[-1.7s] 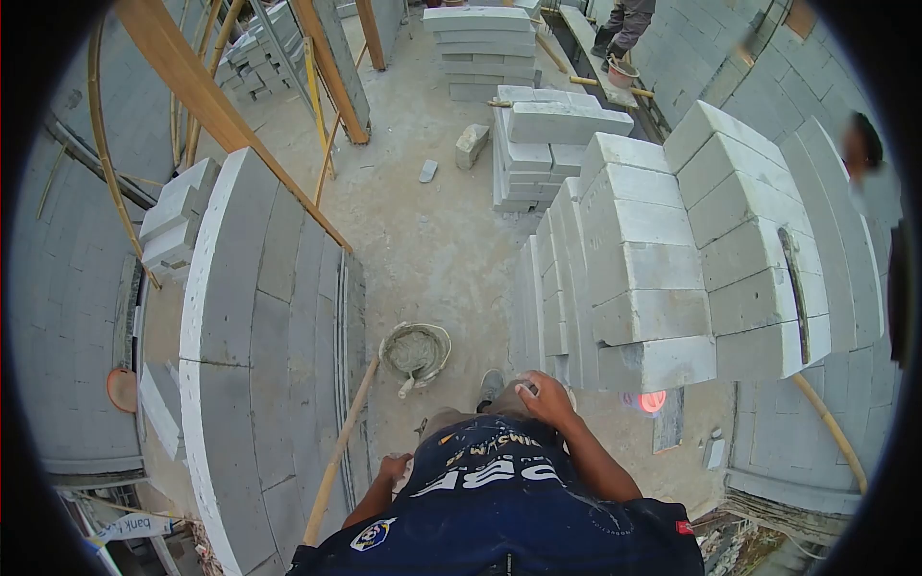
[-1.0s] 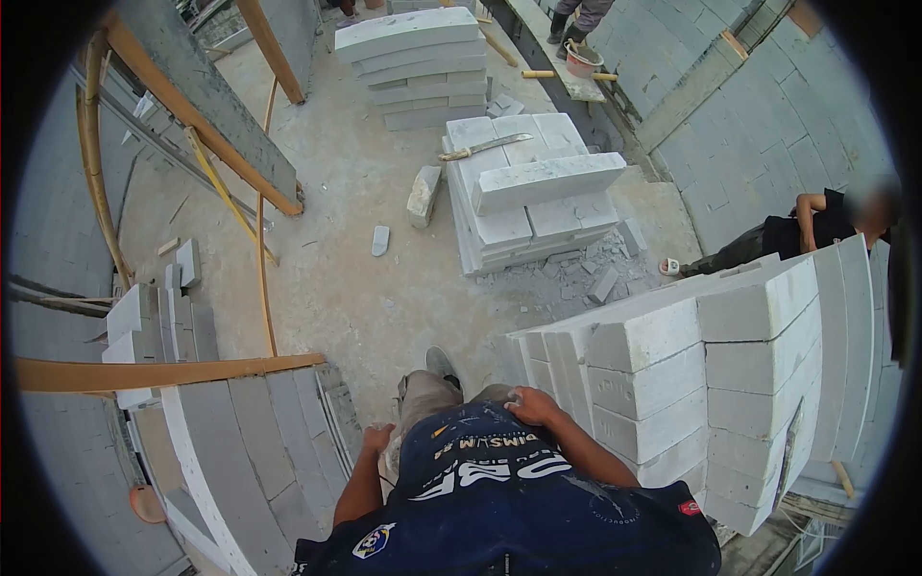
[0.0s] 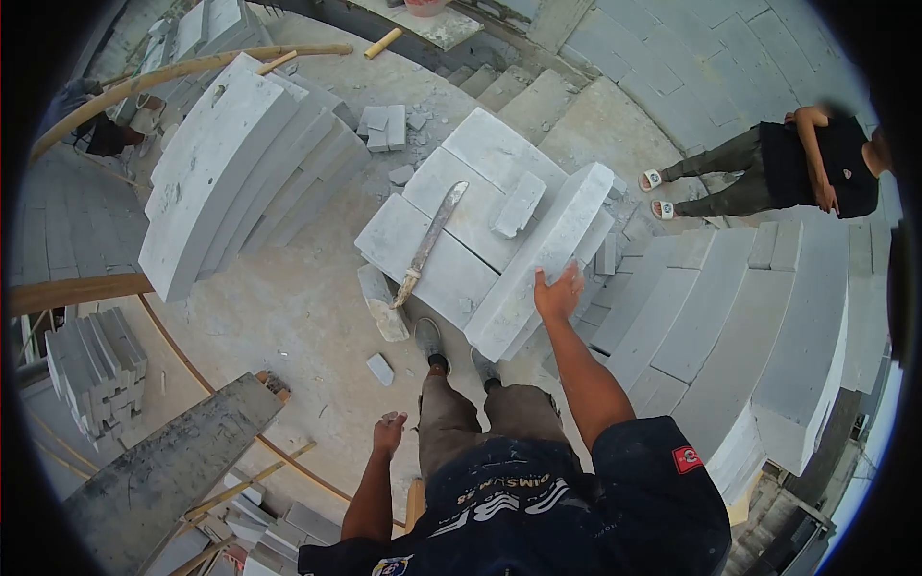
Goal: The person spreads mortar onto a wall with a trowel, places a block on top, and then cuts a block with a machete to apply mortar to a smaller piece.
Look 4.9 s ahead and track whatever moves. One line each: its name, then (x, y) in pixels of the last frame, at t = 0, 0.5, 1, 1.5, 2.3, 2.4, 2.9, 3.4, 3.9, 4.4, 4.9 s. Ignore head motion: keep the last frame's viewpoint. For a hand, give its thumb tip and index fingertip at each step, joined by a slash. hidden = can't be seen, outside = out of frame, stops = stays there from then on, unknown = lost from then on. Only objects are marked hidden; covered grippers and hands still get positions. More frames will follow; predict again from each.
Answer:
machete: (431, 242) (431, 242) (431, 242) (432, 239) (456, 209) (453, 212) (449, 224) (493, 279) (549, 271) (650, 277) (644, 270)
left hand: (404, 416)/(398, 415) (421, 365)/(415, 369) (420, 363)/(413, 368) (410, 314)/(396, 310) (467, 262)/(456, 283) (464, 263)/(455, 285) (457, 273)/(459, 298) (484, 384)/(483, 384) (409, 340)/(399, 345) (405, 318)/(367, 318) (402, 321)/(364, 310)
right hand: (536, 273)/(574, 263) (529, 265)/(573, 270) (530, 271)/(574, 276) (526, 268)/(570, 272) (532, 267)/(574, 272) (531, 265)/(573, 270) (525, 264)/(570, 269) (471, 307)/(485, 291) (514, 328)/(528, 321) (575, 266)/(591, 252) (586, 272)/(584, 267)

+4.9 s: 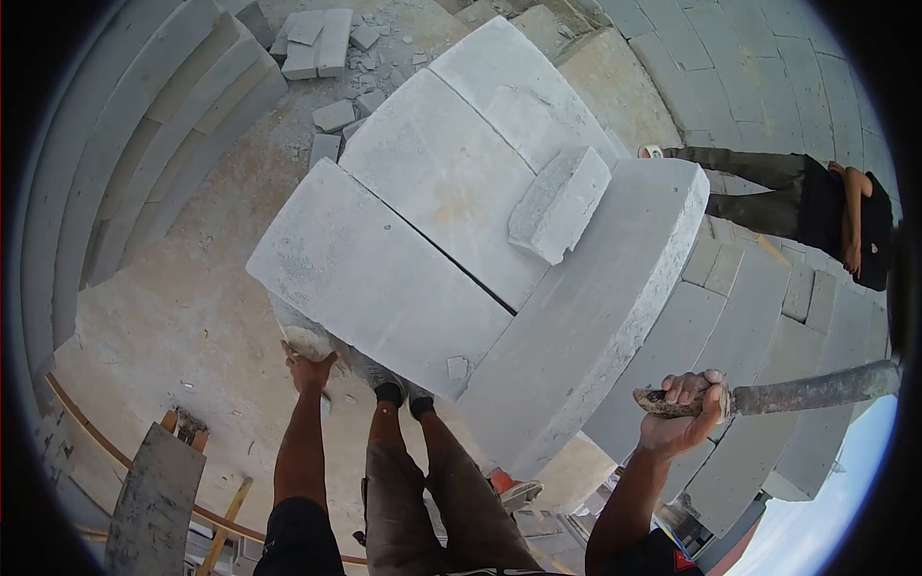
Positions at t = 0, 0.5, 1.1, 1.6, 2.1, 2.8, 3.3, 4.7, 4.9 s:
machete: (778, 397) (743, 382) (719, 394) (551, 426) (470, 330) (373, 267) hidden (427, 354) (340, 319)
large stained broken block: (307, 334) (296, 336) (296, 531) (405, 294) (384, 253) (415, 251) stops
flat cut slab of block: hidden hidden hidden hidden hidden hidden (138, 480) (89, 385) (105, 385)
left hand: (337, 354)/(279, 340) (309, 361)/(259, 351) (281, 564)/(211, 494) (351, 311)/(365, 206) (258, 297)/(278, 264) (262, 500)/(274, 490) (240, 508)/(253, 499) (213, 355)/(224, 314) (233, 358)/(233, 318)
right hand: (719, 397)/(709, 379) (674, 413)/(667, 399) (671, 453)/(658, 434) (483, 508)/(470, 499) (374, 436)/(385, 433) (349, 418)/(365, 391) outside (373, 456)/(378, 460) (343, 436)/(354, 435)

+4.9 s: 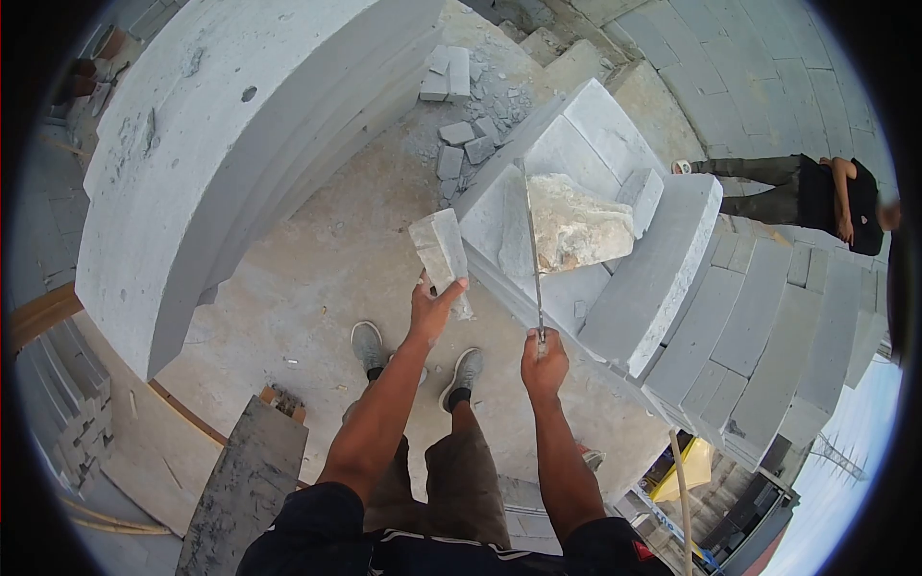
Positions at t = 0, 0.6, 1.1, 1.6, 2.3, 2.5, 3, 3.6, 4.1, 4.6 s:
machete: (534, 259) (582, 247) (547, 250) (595, 201) (592, 230) stops
flat cut slab of block: (442, 259) (415, 274) (441, 255) (450, 268) (444, 353) (439, 411) (667, 531) outside outside (800, 415)
small grey block shard: hidden (508, 252) (508, 252) (508, 252) (501, 257) (453, 323) (577, 552) outside (703, 478) (718, 462)
left hand: (462, 282)/(447, 261) (445, 301)/(430, 282) (487, 283)/(461, 264) (451, 299)/(438, 276) (377, 353)/(385, 323) (371, 400)/(378, 364) (613, 484)/(617, 461) (630, 552)/(626, 543) outside/(391, 571) (723, 432)/(727, 364)
right hand: (537, 335)/(541, 336) (528, 322)/(532, 326) (532, 319)/(535, 326) (575, 260)/(601, 259) (486, 271)/(492, 260) (459, 336)/(463, 319) (566, 556)/(570, 555) outside (693, 483)/(708, 466) (706, 473)/(714, 465)

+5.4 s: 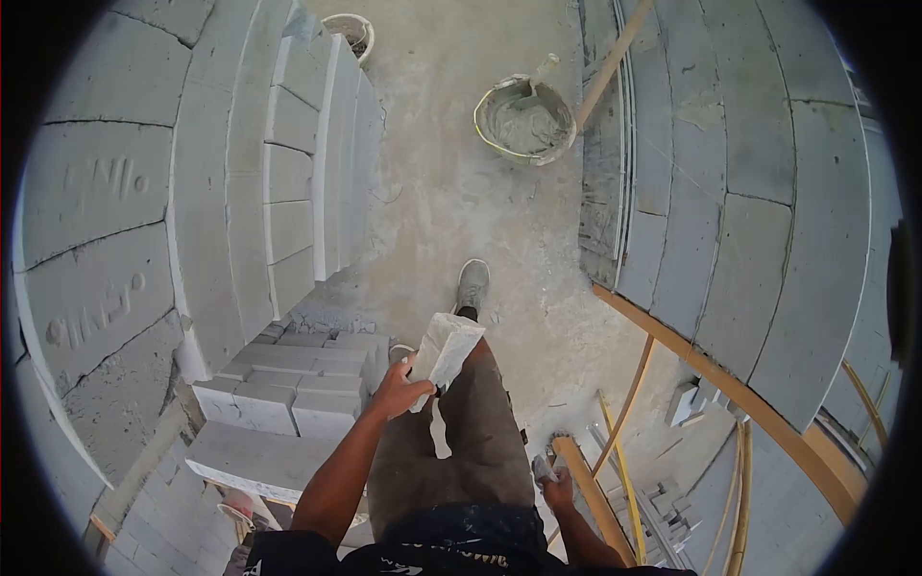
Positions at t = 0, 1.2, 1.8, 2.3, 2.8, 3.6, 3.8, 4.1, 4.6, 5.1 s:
flat cut slab of block: (444, 354) (450, 173) (444, 157) (458, 133) (477, 129) (484, 136) (482, 112) (511, 74) (523, 69) (507, 62)
small grey block shard: (543, 469) (540, 145) (524, 123) (516, 130) (527, 117) (533, 126) (553, 107) (568, 73) (556, 73) (540, 55)
left hand: (429, 383)/(423, 353) (447, 188)/(444, 177) (433, 158)/(437, 162) (453, 129)/(454, 142) (478, 130)/(475, 137) (482, 137)/(478, 147) (486, 115)/(480, 125) (519, 77)/(506, 87) (533, 75)/(519, 83) (507, 60)/(507, 79)
right hand: (542, 472)/(553, 465) (533, 150)/(550, 152) (527, 129)/(540, 125) (522, 138)/(529, 131) (537, 126)/(535, 123) (538, 133)/(543, 127) (557, 109)/(555, 116) (578, 84)/(579, 77) (561, 92)/(567, 76) (549, 76)/(560, 54)

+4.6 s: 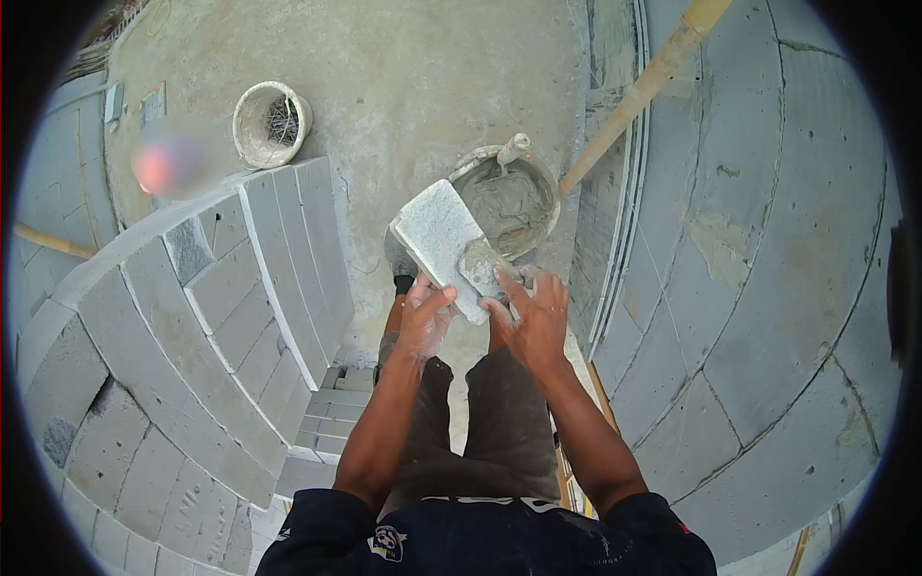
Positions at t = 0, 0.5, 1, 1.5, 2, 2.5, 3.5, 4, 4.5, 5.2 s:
flat cut slab of block: (448, 248) (422, 251) (393, 260) (408, 265) (420, 263) (412, 253) (404, 262) (406, 260) (423, 259) (431, 281)
small grey block shard: (486, 269) (452, 274) (434, 284) (458, 287) (468, 286) (452, 275) (432, 290) (435, 287) (456, 283) (459, 282)
left hand: (448, 289)/(448, 256) (408, 288)/(430, 258) (391, 304)/(414, 262) (403, 308)/(427, 264) (418, 305)/(437, 262) (422, 282)/(433, 258) (403, 283)/(429, 266) (412, 280)/(429, 264) (444, 271)/(436, 263) (435, 274)/(442, 277)
right hand: (487, 307)/(501, 272) (460, 316)/(481, 270) (452, 325)/(474, 298) (471, 324)/(498, 302) (486, 311)/(508, 295) (465, 304)/(490, 286) (440, 322)/(479, 280) (451, 320)/(485, 283) (479, 296)/(484, 296) (459, 275)/(465, 265)

